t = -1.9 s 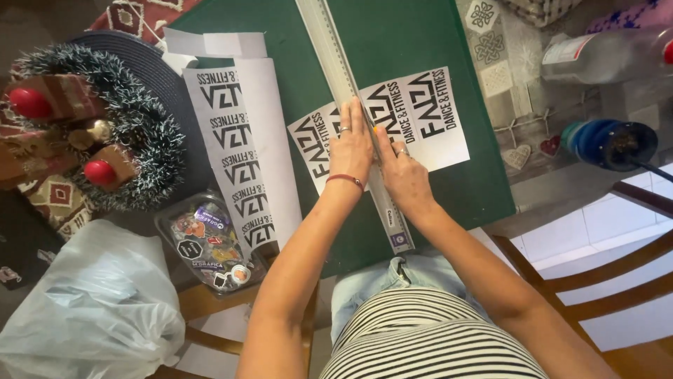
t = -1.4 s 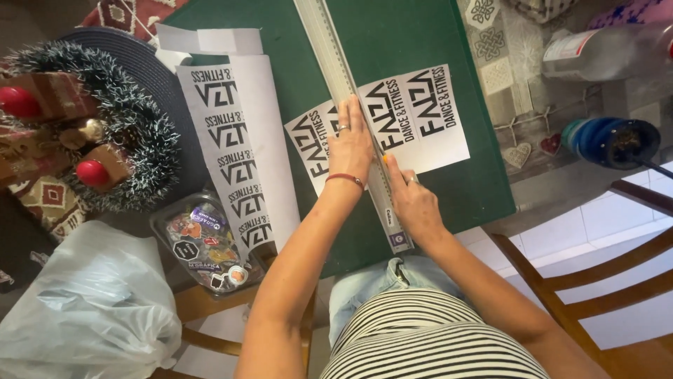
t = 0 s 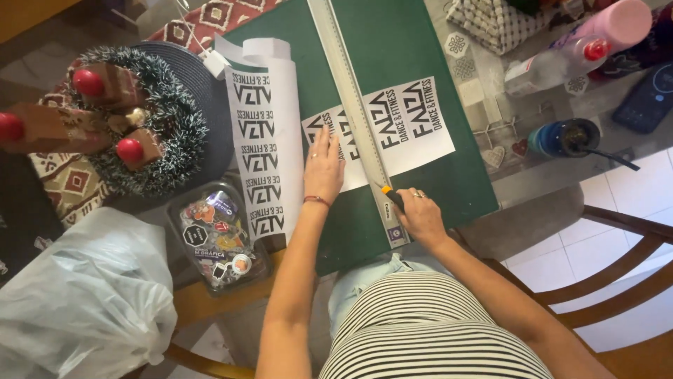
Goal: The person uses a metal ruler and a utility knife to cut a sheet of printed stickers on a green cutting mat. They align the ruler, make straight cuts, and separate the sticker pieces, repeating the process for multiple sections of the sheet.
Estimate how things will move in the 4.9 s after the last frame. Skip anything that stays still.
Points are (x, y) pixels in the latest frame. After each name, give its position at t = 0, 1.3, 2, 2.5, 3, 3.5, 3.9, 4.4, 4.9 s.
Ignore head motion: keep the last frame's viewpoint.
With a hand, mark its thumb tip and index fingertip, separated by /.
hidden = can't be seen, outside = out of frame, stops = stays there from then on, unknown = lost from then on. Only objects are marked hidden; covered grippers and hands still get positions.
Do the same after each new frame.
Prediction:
yellow and black utility knife: (392, 195) (390, 210) (393, 209) stops
small printed sticker sheet: (381, 135) (405, 128) stops
left hand: (342, 161)/(335, 134) (354, 140)/(342, 118) (355, 139)/(347, 115) stops
right hand: (395, 206)/(399, 195) (401, 223)/(397, 201) (405, 225)/(399, 200) stops

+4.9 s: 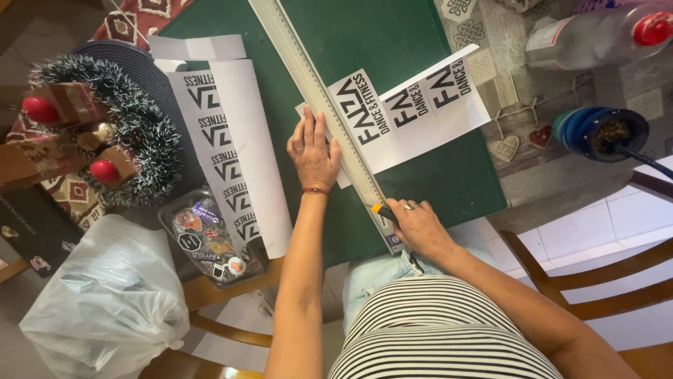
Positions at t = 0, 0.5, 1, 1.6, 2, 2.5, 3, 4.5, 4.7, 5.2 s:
yellow and black utility knife: (384, 212) (384, 211) (383, 211) (383, 211) (383, 211) (384, 208) (379, 154) (353, 138) (359, 151) (379, 185)
left hand: (334, 140)/(322, 113) (334, 140)/(322, 112) (334, 140)/(322, 113) (334, 140)/(321, 113) (334, 139)/(325, 114) (356, 156)/(328, 110) (357, 159)/(334, 106) (342, 134)/(333, 106) (348, 139)/(332, 104) (358, 164)/(336, 107)
right hand: (395, 224)/(387, 203) (395, 225)/(388, 203) (394, 224)/(388, 203) (394, 223)/(386, 202) (392, 223)/(385, 202) (394, 222)/(387, 202) (382, 174)/(382, 138) (367, 169)/(353, 138) (373, 182)/(360, 150) (392, 214)/(380, 183)

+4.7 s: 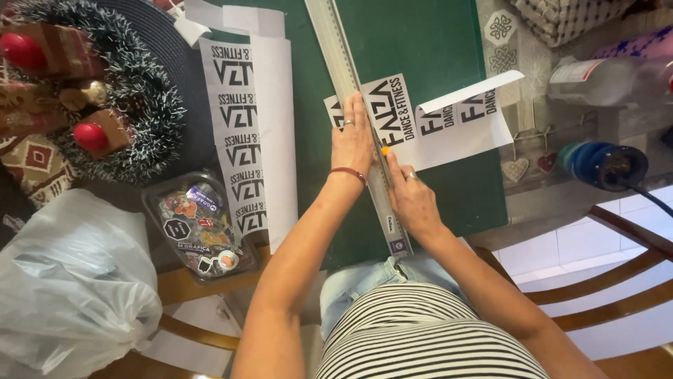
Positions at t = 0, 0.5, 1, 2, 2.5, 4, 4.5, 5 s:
long metal ruler: (356, 112) (357, 114) (348, 121) (373, 136) (403, 149) (420, 112) (412, 100) (410, 95)
yellow and black utility knife: (386, 154) (398, 191) (405, 191) (393, 185) (467, 205) (442, 175) (436, 175) (434, 208)
small printed sticker sheet: (419, 125) (419, 125) (419, 125) (419, 125) (419, 125) (405, 136) (410, 131) (407, 129)
left hand: (370, 141)/(362, 104) (375, 167)/(363, 107) (376, 148)/(356, 104) outside (384, 353)/(387, 329) (396, 145)/(407, 117) (389, 106)/(392, 91) (386, 105)/(384, 80)
right hand: (395, 186)/(388, 153) (406, 220)/(401, 189) (406, 205)/(405, 191) (398, 199)/(415, 182) (451, 215)/(457, 215) (427, 175)/(436, 180) (431, 185)/(435, 163) (429, 218)/(436, 198)

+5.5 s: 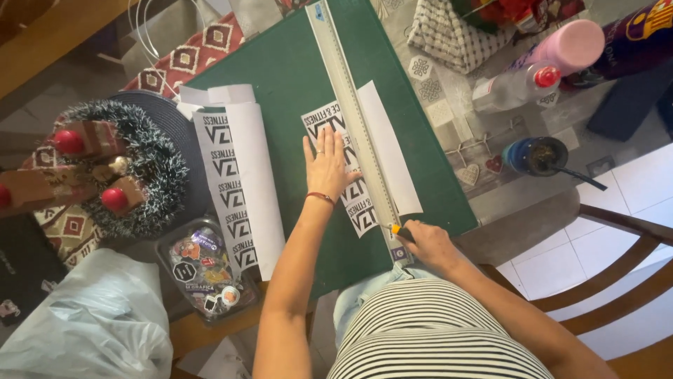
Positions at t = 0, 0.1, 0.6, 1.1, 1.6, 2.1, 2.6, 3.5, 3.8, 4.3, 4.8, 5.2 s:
left hand: (361, 175)/(338, 134) (361, 179)/(341, 137) (355, 206)/(347, 145) (350, 200)/(348, 143) (393, 168)/(382, 142) (369, 145)/(349, 126) (363, 147)/(349, 126) (372, 147)/(350, 126) (372, 151)/(350, 129) (370, 151)/(352, 130) (367, 151)/(352, 130) (364, 151)/(352, 129)

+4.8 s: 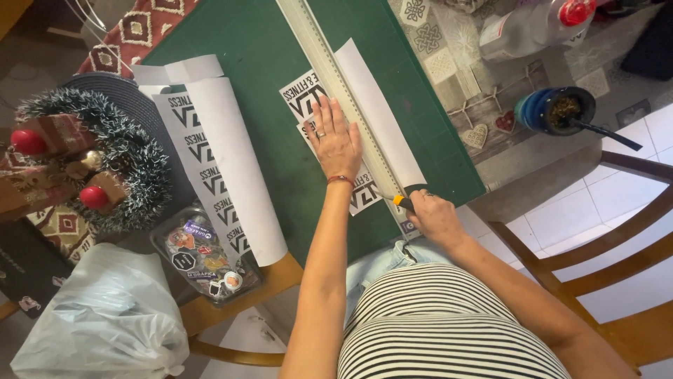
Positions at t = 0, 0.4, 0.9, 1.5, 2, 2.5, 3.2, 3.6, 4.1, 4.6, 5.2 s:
right hand: (410, 215)/(415, 203) (410, 213)/(415, 201) (412, 213)/(416, 202) (411, 213)/(416, 200) (414, 210)/(408, 185) stops

